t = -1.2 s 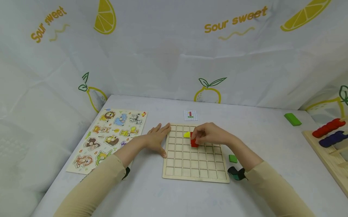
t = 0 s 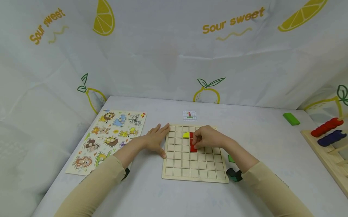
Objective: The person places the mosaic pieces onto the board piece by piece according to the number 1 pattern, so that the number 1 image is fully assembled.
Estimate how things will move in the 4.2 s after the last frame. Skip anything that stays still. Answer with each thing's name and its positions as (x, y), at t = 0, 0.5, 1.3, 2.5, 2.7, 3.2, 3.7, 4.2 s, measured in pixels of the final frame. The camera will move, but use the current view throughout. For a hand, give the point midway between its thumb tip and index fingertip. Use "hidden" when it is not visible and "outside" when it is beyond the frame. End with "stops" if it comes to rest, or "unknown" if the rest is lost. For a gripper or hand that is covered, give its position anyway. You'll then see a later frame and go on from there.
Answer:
right hand: (199, 148) (199, 148) (199, 147) (223, 136) (226, 138) (232, 149) (236, 157) (238, 159)

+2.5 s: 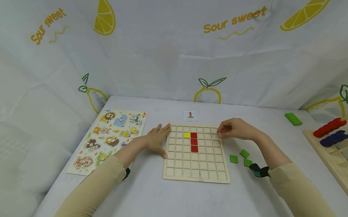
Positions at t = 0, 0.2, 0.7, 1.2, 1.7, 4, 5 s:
green square mosaic tile: (234, 159) (234, 159) (234, 159) (234, 159) (234, 159) (222, 140) (197, 145)
right hand: (224, 137) (227, 138) (233, 149) (237, 158) (240, 159) (226, 141) (201, 145)

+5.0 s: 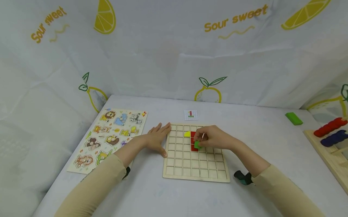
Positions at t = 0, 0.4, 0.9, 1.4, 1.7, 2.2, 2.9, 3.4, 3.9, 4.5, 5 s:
green square mosaic tile: (197, 145) (189, 148) (187, 152) (187, 153) stops
right hand: (201, 144) (193, 147) (191, 152) (190, 153) (190, 155) (190, 156) (189, 153) (198, 140) (214, 132) (234, 136) (248, 145)

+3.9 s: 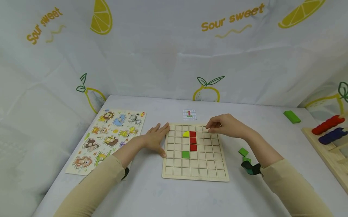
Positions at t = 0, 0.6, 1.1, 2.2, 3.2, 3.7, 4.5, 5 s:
green square mosaic tile: (243, 152) (243, 152) (243, 152) (243, 152) (242, 148) (235, 141) (218, 140) (208, 142)
right hand: (212, 131) (232, 136) (246, 144) (249, 153) (249, 149) (240, 142) (223, 141) (213, 143)

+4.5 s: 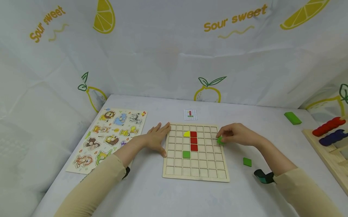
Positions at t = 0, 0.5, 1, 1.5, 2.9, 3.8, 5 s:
green square mosaic tile: (220, 140) (210, 142) (200, 148) (195, 153) stops
right hand: (224, 141) (214, 143) (204, 148) (199, 152) (199, 156) (200, 153) (231, 140)

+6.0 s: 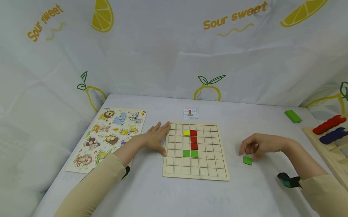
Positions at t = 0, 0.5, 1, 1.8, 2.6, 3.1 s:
green square mosaic tile: (247, 160) (247, 160) (247, 159) (241, 150) (219, 143) (207, 149)
right hand: (254, 159) (254, 162) (253, 161) (246, 151) (224, 145) (211, 148)

